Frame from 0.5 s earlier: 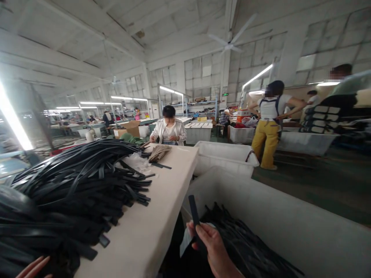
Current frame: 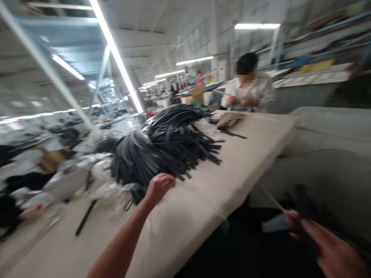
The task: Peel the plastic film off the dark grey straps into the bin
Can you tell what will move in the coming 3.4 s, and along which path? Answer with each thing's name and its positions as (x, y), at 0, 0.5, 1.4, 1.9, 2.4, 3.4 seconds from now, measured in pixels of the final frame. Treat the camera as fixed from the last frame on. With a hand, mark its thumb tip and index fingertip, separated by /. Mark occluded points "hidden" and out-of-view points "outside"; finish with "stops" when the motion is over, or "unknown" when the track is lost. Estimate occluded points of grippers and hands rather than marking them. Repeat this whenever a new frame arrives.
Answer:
dark grey strap: (282, 211) (271, 217) (250, 243) outside outside (261, 277)
clear plastic film sleeve: (243, 212) (246, 222) (237, 272) (193, 257) (206, 250) (230, 257)
left hand: (169, 178)/(169, 181) (105, 165)/(105, 162) outside (201, 258)/(203, 264) (214, 253)/(216, 258) (233, 257)/(236, 261)

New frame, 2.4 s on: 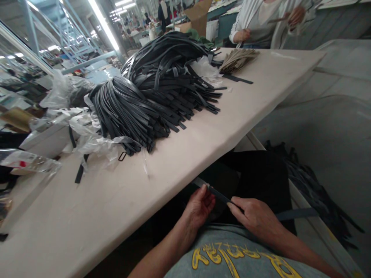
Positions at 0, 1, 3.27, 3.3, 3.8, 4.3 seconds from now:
dark grey strap: (238, 207) (244, 197) (242, 204) (240, 203) (254, 213) (264, 254)
clear plastic film sleeve: (200, 183) (220, 186) (228, 194) (228, 194) (244, 203) (247, 229)
left hand: (206, 185)/(208, 188) (222, 186)/(224, 189) (221, 191)/(224, 194) (222, 191)/(226, 195) (224, 184)/(235, 191) (250, 192)/(251, 189)
right hand: (229, 202)/(233, 213) (237, 190)/(231, 182) (257, 214)/(245, 213) (250, 208)/(241, 209) unknown

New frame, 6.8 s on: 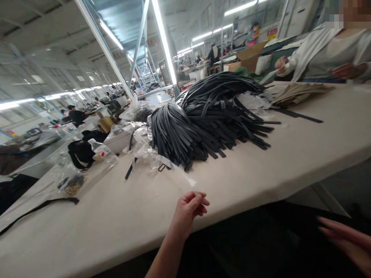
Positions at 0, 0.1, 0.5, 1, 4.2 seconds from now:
clear plastic film sleeve: (180, 173) (186, 178) (182, 182) (183, 182) (201, 190)
left hand: (201, 193)/(204, 197) (209, 203)/(213, 205) (207, 219)/(217, 221) (210, 215)/(215, 222) (224, 195)/(226, 198)

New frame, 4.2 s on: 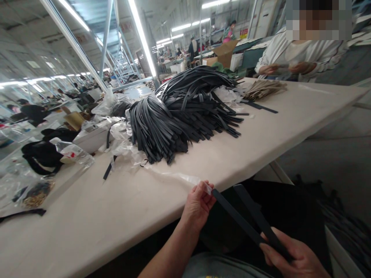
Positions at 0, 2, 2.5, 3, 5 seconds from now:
clear plastic film sleeve: (183, 179) (245, 229) (254, 239) (250, 234) (272, 249)
dark grey strap: (255, 233) (276, 256) (276, 253) (261, 241) outside
left hand: (203, 180)/(205, 183) (243, 220)/(250, 228) (247, 225)/(252, 232) (249, 223)/(254, 231) (288, 238)/(296, 245)
right hand: (258, 245)/(263, 251) (271, 253)/(265, 248) (266, 253)/(261, 255) (257, 240)/(252, 245) unknown

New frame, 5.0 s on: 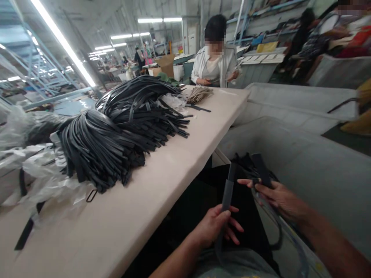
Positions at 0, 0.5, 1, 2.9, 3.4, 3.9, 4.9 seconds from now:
clear plastic film sleeve: (223, 224) (256, 223) (225, 212) hidden hidden hidden hidden
dark grey strap: (270, 224) (256, 223) (227, 201) hidden hidden hidden hidden
clear plastic film sleeve: hidden hidden hidden (57, 191) (175, 188) (212, 198) (172, 214)
dark grey strap: hidden hidden hidden hidden hidden (226, 175) (206, 205)
left hand: (229, 209)/(236, 211) (241, 209)/(239, 196) (222, 217)/(224, 219) (75, 188)/(77, 195) (187, 209)/(191, 203) (215, 229)/(216, 226) (178, 213)/(179, 222)

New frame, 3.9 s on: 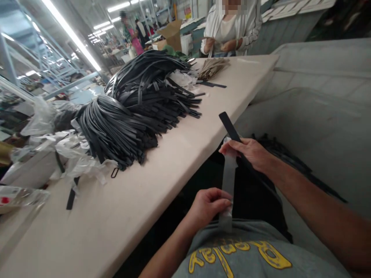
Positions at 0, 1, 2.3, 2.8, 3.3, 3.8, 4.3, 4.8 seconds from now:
clear plastic film sleeve: (229, 176) (187, 190) (196, 188) (209, 191) (211, 187) (215, 190) (210, 188) (211, 190)
dark grey strap: (246, 153) (221, 183) (222, 206) (233, 197) (223, 189) (225, 192) (238, 197) (243, 202)
left hand: (232, 203)/(232, 201) (192, 189)/(194, 197) (199, 185)/(201, 190) (205, 188)/(208, 190) (214, 187)/(218, 189) (213, 186)/(215, 188) (205, 184)/(208, 186) (206, 186)/(209, 188)
right hand: (226, 142)/(222, 150) (219, 186)/(228, 202) (221, 207)/(236, 228) (230, 196)/(221, 187) (226, 190)/(219, 185) (227, 192)/(220, 185) (235, 200)/(225, 191) (260, 212)/(246, 211)

